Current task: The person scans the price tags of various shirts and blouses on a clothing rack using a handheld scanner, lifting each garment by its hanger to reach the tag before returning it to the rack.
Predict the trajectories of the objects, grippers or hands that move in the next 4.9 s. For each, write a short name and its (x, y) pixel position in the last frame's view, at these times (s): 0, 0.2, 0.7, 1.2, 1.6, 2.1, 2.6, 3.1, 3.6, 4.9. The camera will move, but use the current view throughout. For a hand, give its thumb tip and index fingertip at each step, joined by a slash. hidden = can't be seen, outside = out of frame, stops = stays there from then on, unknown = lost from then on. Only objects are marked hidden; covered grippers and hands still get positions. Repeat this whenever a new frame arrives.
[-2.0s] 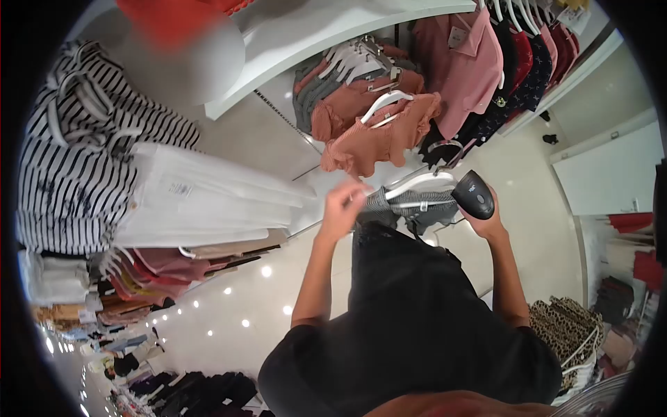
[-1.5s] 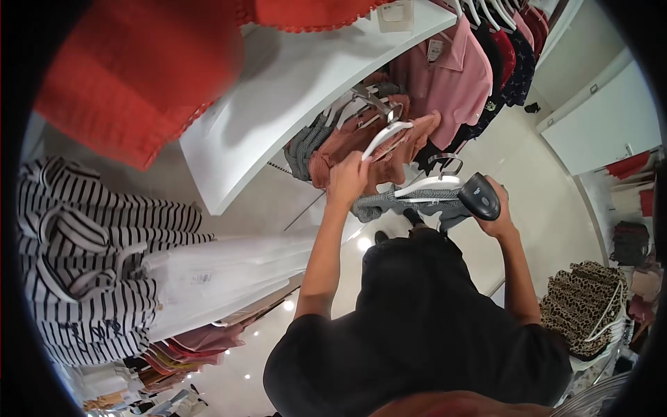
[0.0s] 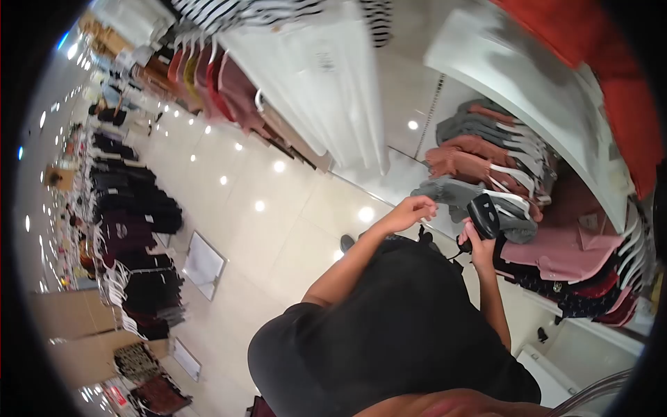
black handheld barcode scanner: (484, 216) (428, 193) (356, 161) (351, 125) (352, 102) (335, 109) (304, 115) (297, 124) (269, 138) (158, 145)
price tag of white trousers: (326, 60) (326, 60) (326, 60) (326, 60) (325, 61) (307, 64) (294, 71) (293, 79) (294, 67) hidden
left hand: (433, 210)/(435, 210) (350, 206)/(353, 205) (285, 183)/(290, 181) (321, 78)/(324, 75) (321, 72)/(324, 78) (306, 75)/(308, 80) (299, 81)/(301, 86) (297, 96)/(302, 98) (253, 161)/(262, 162) (161, 168)/(164, 167)
right hand: (468, 225)/(465, 223) (413, 204)/(412, 203) (343, 181)/(350, 183) (337, 143)/(341, 141) (338, 121)/(343, 117) (318, 127)/(326, 125) (286, 130)/(291, 132) (284, 136)/(290, 137) (259, 148)/(262, 151) (156, 155)/(159, 154)

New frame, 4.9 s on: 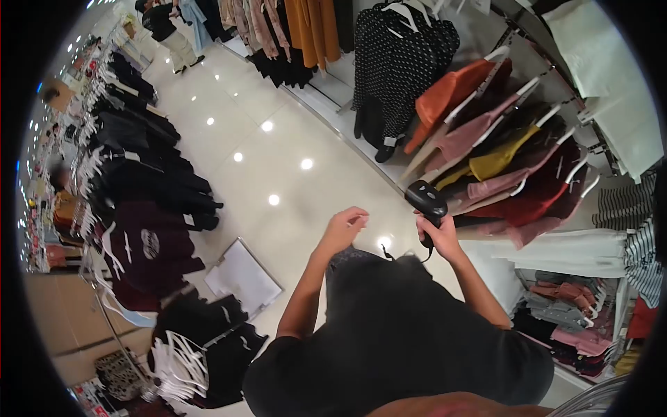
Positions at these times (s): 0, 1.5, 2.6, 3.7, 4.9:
black handheld barcode scanner: (426, 200) (244, 21) outside outside outside
left hand: (366, 219)/(367, 216) (228, 45)/(230, 47) (215, 2)/(217, 2) outside (242, 1)/outside
right hand: (418, 219)/(415, 215) (239, 27)/(242, 28) (221, 0)/(223, 1) (209, 3)/(211, 3) outside

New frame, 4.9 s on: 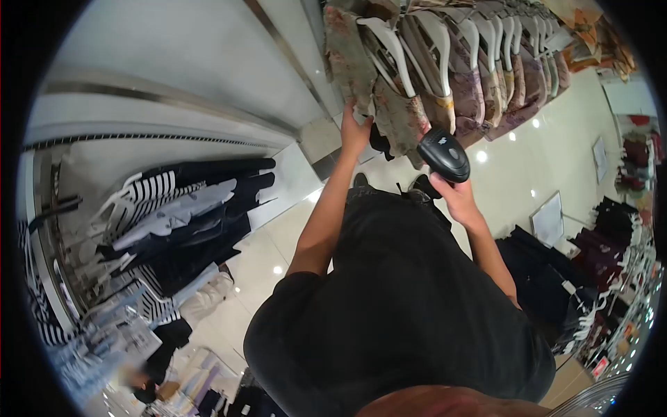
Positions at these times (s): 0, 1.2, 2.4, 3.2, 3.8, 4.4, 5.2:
black handheld barcode scanner: (444, 155) (378, 179) (470, 172) (543, 172) (555, 180) (563, 180) (567, 179)
lilac floral blouse on hanger: (474, 94) (474, 94) (474, 94) (505, 120) (534, 142) (559, 151) (570, 188)
left hand: (368, 115)/(354, 101) (332, 129)/(357, 123) (439, 153)/(444, 146) (500, 67)/(493, 57) (523, 80)/(517, 69) (543, 79)/(535, 66) (535, 114)/(526, 101)
right hand: (430, 178)/(429, 159) (372, 205)/(376, 206) (465, 195)/(464, 188) (533, 185)/(533, 182) (547, 189)/(544, 181) (554, 191)/(552, 189) (558, 186)/(556, 178)

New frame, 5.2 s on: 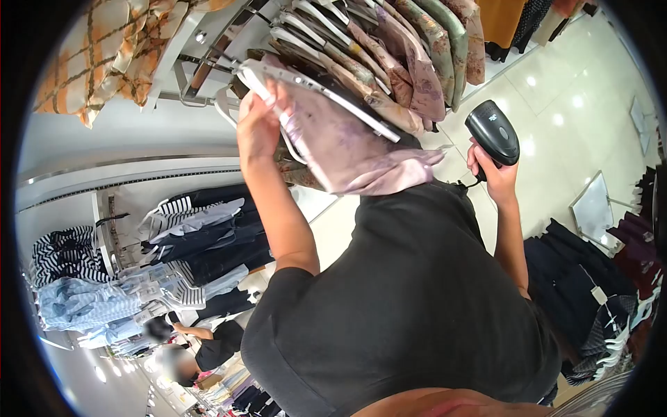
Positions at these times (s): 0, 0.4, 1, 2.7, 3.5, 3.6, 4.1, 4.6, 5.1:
black handheld barcode scanner: (493, 133) (486, 131) (472, 129) (493, 141) (539, 202) (537, 221) (510, 254) (503, 193) (590, 180)
lilac floral blouse on hanger: (339, 146) (271, 159) (305, 151) (334, 124) stops
green floral blouse on hanger: (360, 78) (360, 78) (360, 78) (388, 109) (448, 145) (449, 164) (483, 221) (598, 242) (596, 219)
left hand: (275, 98)/(272, 91) (230, 115)/(230, 127) (259, 75)/(269, 94) (350, 54)/(347, 43) (429, 62)/(413, 31) (448, 69)/(433, 36) (549, 117)/(537, 74) (641, 151)/(631, 106) (615, 165)/(615, 133)
right hand: (476, 148)/(472, 137) (470, 148)/(465, 139) (457, 147)/(453, 138) (476, 158)/(473, 153) (519, 208)/(518, 198) (517, 228)/(517, 217) (493, 266)/(495, 261) (501, 210)/(506, 178) (580, 199)/(579, 173)

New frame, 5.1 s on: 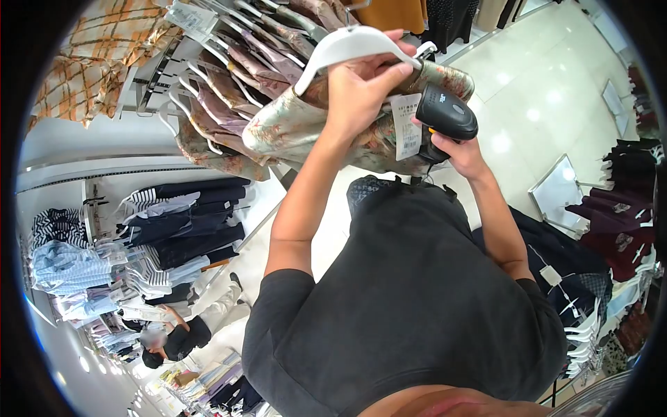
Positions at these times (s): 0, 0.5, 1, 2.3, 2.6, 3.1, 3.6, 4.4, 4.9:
black handheld barcode scanner: (446, 114) (479, 105) (481, 127) (403, 114) (394, 90) (336, 123) (347, 101) (333, 146) (314, 136)
green floral blouse on hanger: (365, 125) (401, 115) (413, 99) (337, 121) (324, 130) (294, 134) (296, 140) (294, 141) (301, 118)
left hand: (410, 66)/(401, 36) (446, 70)/(427, 26) (447, 51)/(426, 9) (356, 70)/(341, 50) (340, 85)/(326, 67) (299, 90)/(283, 76) (277, 104)/(295, 91) (285, 114)/(321, 118) (255, 100)/(267, 95)
right hand: (434, 137)/(427, 109) (464, 125)/(462, 104) (468, 146)/(465, 144) (391, 132)/(389, 131) (378, 104)/(375, 96) (330, 141)/(333, 143) (339, 117)/(329, 78) (336, 172)/(317, 139) (310, 159)/(307, 121)

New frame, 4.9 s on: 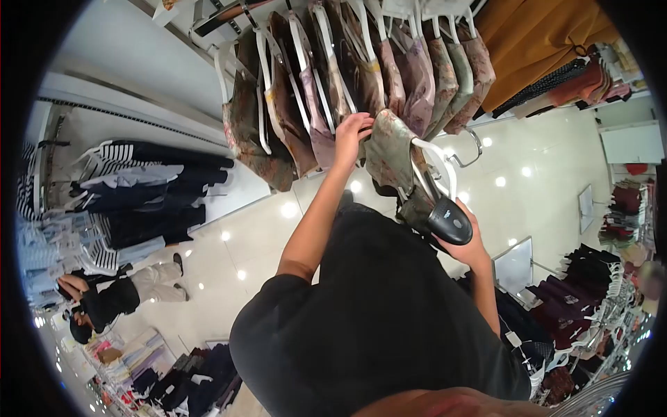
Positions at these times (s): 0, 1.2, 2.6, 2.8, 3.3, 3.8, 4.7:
black handheld barcode scanner: (449, 221) (351, 45) (470, 182) (487, 185) (504, 170) (510, 144) (545, 148)
green floral blouse on hanger: (401, 167) (357, 111) (346, 93) stops
pink floral blouse on hanger: (393, 81) (393, 81) (393, 81) (393, 81) (393, 81) (396, 85) (454, 137)
left hand: (359, 115)/(367, 113) (336, 125)/(320, 110) (410, 104)/(380, 84) (397, 97)/(380, 83) (398, 78)/(381, 64) (376, 34)/(378, 38) (444, 112)/(445, 104)
right hand: (435, 240)/(446, 199) (338, 60)/(354, 49) (458, 199)/(465, 184) (475, 199)/(480, 185) (492, 182)/(494, 173) (496, 149)/(493, 143) (532, 146)/(528, 139)

